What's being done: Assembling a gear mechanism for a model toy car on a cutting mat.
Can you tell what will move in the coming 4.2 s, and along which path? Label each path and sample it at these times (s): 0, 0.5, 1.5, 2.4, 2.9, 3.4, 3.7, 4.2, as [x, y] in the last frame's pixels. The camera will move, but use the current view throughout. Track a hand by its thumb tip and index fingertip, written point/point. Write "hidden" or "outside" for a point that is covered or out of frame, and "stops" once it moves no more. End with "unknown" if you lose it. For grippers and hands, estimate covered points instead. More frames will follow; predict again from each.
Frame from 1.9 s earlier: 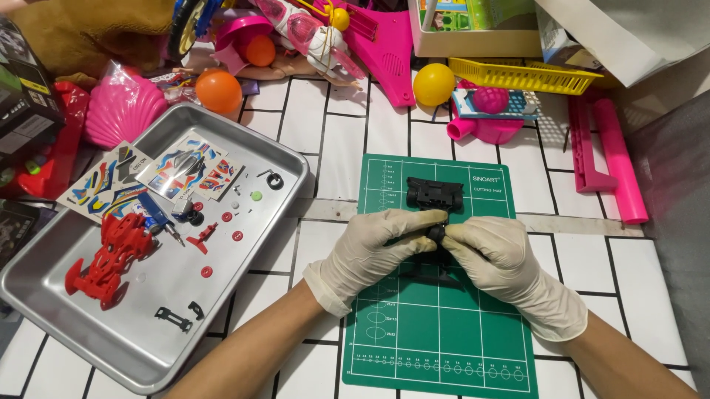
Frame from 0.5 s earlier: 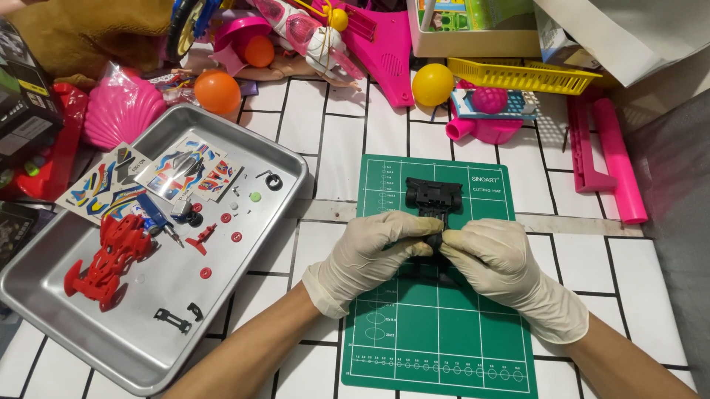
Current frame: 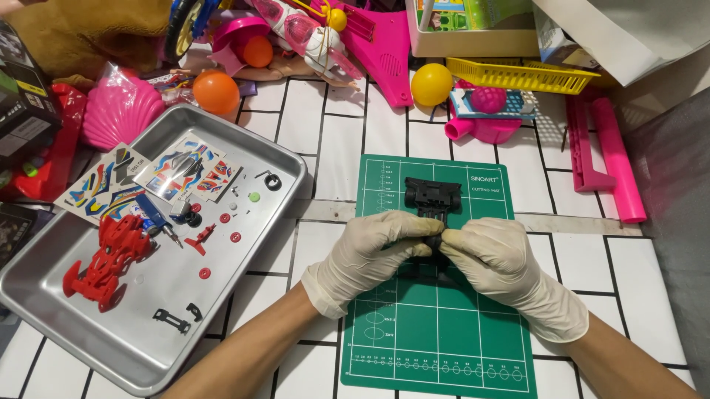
left hand: [439, 247]/[440, 227] [438, 245]/[438, 230] [437, 244]/[438, 217] [439, 251]/[436, 232] [439, 249]/[439, 233] [440, 253]/[440, 232] [430, 238]/[428, 217] [436, 244]/[435, 233]

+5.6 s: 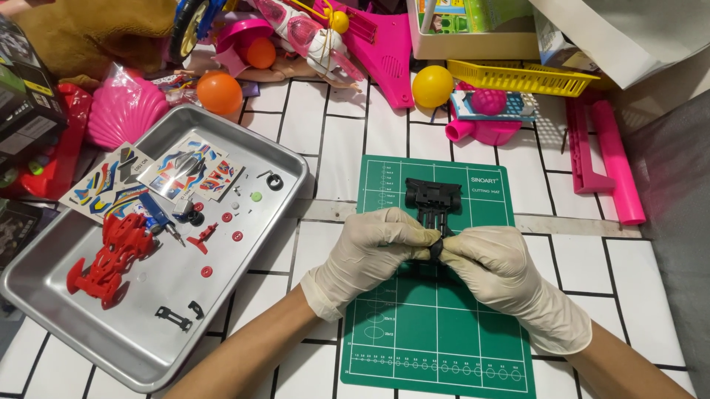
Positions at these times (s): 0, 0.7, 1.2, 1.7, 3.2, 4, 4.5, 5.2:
small black wheel: [436, 249] [438, 233] [433, 228] [435, 235] [434, 231] [424, 222] [425, 227] [432, 225]
left hand: [437, 250]/[435, 242] [437, 237]/[438, 221] [434, 236]/[435, 209] [438, 238]/[437, 217] [437, 239]/[436, 214] [427, 228]/[427, 204] [430, 233]/[430, 210] [434, 229]/[430, 208]
right hand: [441, 253]/[437, 254] [444, 235]/[441, 244] [439, 235]/[439, 230] [442, 236]/[439, 238] [445, 228]/[443, 230] [457, 222]/[454, 225] [456, 224]/[452, 227] [449, 226]/[443, 221]

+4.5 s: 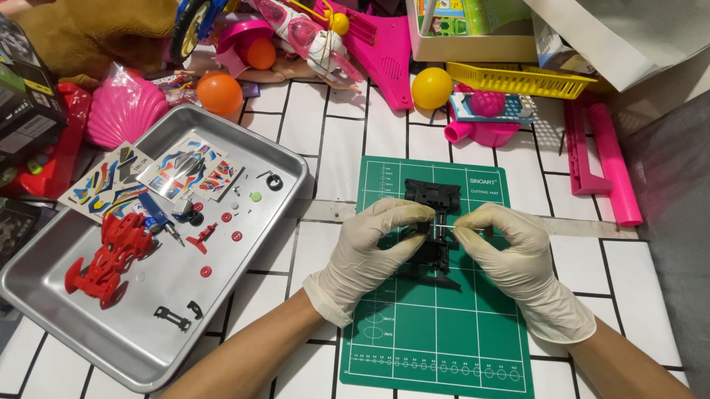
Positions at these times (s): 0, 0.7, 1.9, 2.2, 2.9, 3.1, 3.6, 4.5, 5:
small black wheel: [424, 227] [431, 225] [481, 207] stops
left hand: [429, 233]/[429, 211] [433, 230]/[429, 208] [416, 226]/[421, 206] [419, 230]/[422, 209] [415, 228]/[420, 208] [416, 227]/[420, 209] [416, 228]/[424, 211] [298, 156]/[311, 161] [263, 175]/[276, 170]
right hand: [455, 225]/[451, 227] [448, 227]/[442, 222] [485, 193]/[485, 191] [481, 195]/[484, 192] [479, 197]/[492, 173] [477, 199]/[491, 175] [476, 202]/[490, 178] [462, 235]/[458, 233] [451, 232]/[452, 236]

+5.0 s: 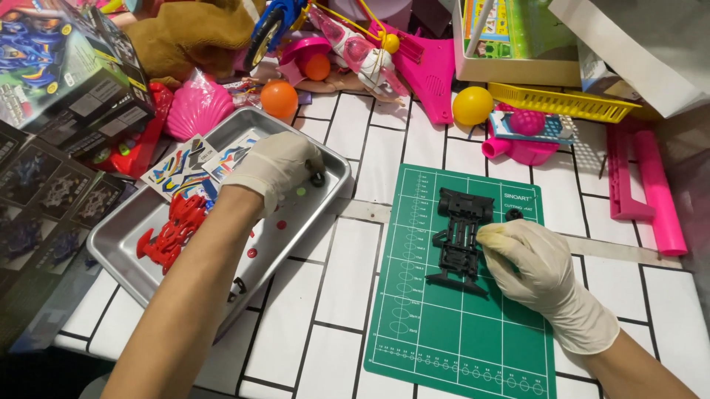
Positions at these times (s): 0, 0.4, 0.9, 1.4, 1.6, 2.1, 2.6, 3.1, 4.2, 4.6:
black toy car chassis: [460, 241] [460, 241] [460, 241] [460, 241] [460, 241] [460, 241] [460, 241] [460, 237] [459, 224] [459, 223]
left hand: [308, 174]/[320, 170] [306, 178]/[315, 167] [404, 186]/[414, 179] [472, 246]/[479, 236] [476, 245]/[481, 237] [472, 243]/[474, 228] [468, 245]/[471, 229] [453, 280]/[457, 232] [450, 271]/[453, 225] [450, 268]/[456, 223]
right hand: [480, 238]/[481, 242] [487, 232]/[485, 236] [481, 233]/[483, 237] [477, 241]/[484, 241] [471, 240]/[478, 242] [475, 239]/[478, 245] [471, 242]/[474, 251] [474, 238]/[473, 243] [470, 234]/[466, 237] [471, 234]/[465, 233]

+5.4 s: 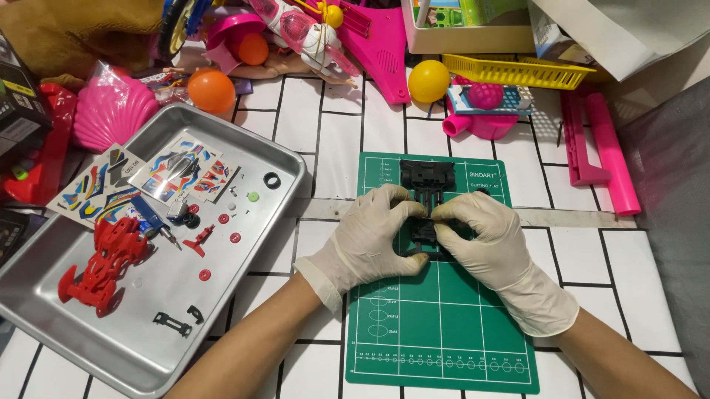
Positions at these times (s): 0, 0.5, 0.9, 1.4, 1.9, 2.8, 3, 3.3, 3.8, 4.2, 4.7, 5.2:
right hand: [439, 222]/[431, 219] [439, 223]/[435, 220] [440, 223]/[434, 220] [441, 229]/[432, 228] [445, 232]/[431, 232] [449, 229]/[430, 232] [445, 232]/[428, 235] [458, 218]/[438, 216] [453, 222]/[436, 210] [452, 225]/[434, 217] [459, 220]/[438, 213] [456, 220]/[435, 216]

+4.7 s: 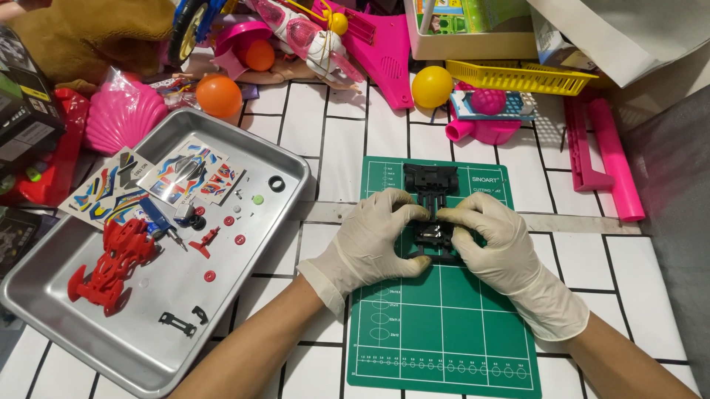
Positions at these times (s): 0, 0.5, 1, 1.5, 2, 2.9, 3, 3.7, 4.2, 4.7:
right hand: [461, 224]/[440, 217] [459, 224]/[438, 219] [458, 227]/[438, 221] [459, 222]/[441, 218] [460, 224]/[442, 225] [456, 235]/[437, 237] [455, 235]/[435, 236] [450, 237]/[432, 237] [463, 222]/[443, 215] [458, 226]/[438, 222]

